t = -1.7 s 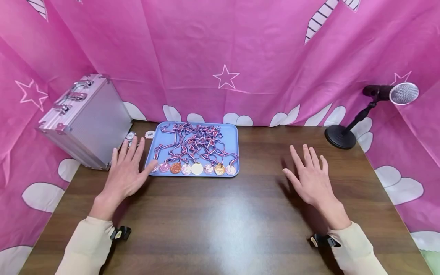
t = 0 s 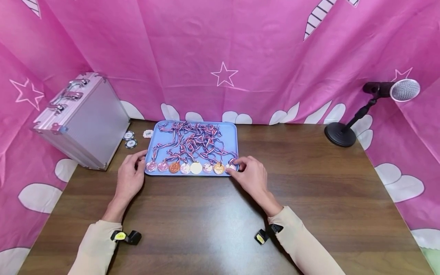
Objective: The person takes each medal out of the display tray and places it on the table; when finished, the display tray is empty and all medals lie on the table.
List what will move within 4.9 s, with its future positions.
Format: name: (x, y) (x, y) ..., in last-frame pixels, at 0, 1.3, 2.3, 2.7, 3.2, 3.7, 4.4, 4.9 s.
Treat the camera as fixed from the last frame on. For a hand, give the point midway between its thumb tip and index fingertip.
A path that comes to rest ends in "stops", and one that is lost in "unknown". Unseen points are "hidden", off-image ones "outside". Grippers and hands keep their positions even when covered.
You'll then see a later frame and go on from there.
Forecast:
silver medal with striped ribbon: (230, 169) (232, 157) (267, 112) (251, 157) (248, 166) (248, 166) hidden hidden
right hand: (223, 166) (226, 151) (261, 107) (245, 151) (243, 162) (243, 166) (217, 167) (211, 167)

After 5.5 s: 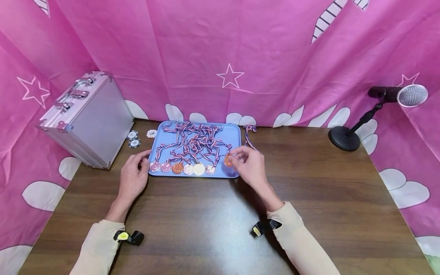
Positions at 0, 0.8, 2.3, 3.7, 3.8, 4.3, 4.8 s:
bronze medal with striped ribbon: (229, 161) (246, 139) (265, 169) hidden hidden (264, 170) (264, 170)
right hand: (222, 156) (243, 132) (259, 164) (250, 167) (245, 167) (215, 168) (207, 167)

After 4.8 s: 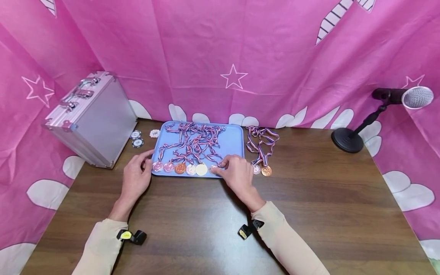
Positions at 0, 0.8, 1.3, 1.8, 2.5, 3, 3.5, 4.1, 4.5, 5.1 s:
silver medal with striped ribbon: (213, 169) (226, 169) (228, 169) (235, 155) (250, 132) (273, 138) (300, 95) (279, 163) (279, 172) (278, 172)
right hand: (209, 168) (218, 167) (222, 163) (229, 149) (246, 127) (268, 132) (293, 93) (273, 160) (272, 169) (271, 170)

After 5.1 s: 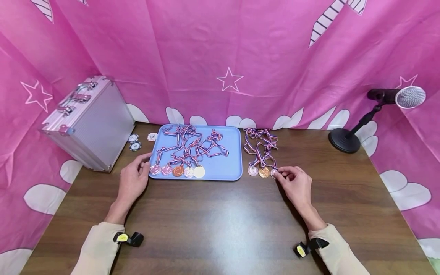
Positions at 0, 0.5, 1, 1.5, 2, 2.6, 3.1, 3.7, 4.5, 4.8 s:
gold medal with striped ribbon: (199, 172) (199, 172) (199, 172) (199, 172) (200, 171) (210, 164) (235, 151) (258, 133) (261, 126) (262, 123)
right hand: (268, 172) (261, 172) (228, 175) (202, 170) (192, 170) (205, 160) (230, 148) (252, 129) unknown

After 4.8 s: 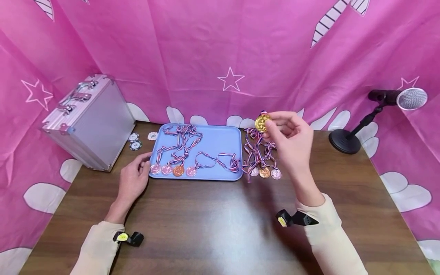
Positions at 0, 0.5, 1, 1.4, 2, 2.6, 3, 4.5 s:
gold medal with striped ribbon: (263, 124) (294, 139) (313, 113) (284, 162) (288, 174) stops
right hand: (257, 121) (290, 131) (305, 113) (279, 157) (281, 171) (281, 170) (278, 169) (187, 170)

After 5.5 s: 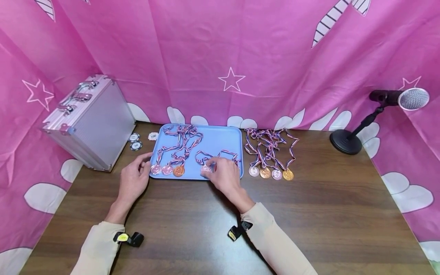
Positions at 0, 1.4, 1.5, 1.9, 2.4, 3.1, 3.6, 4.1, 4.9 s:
silver medal with striped ribbon: (206, 170) (271, 148) (289, 143) (314, 114) (303, 156) (299, 175) stops
right hand: (197, 168) (267, 140) (282, 134) (311, 109) (298, 151) (294, 172) (293, 171) (292, 169) (226, 179)

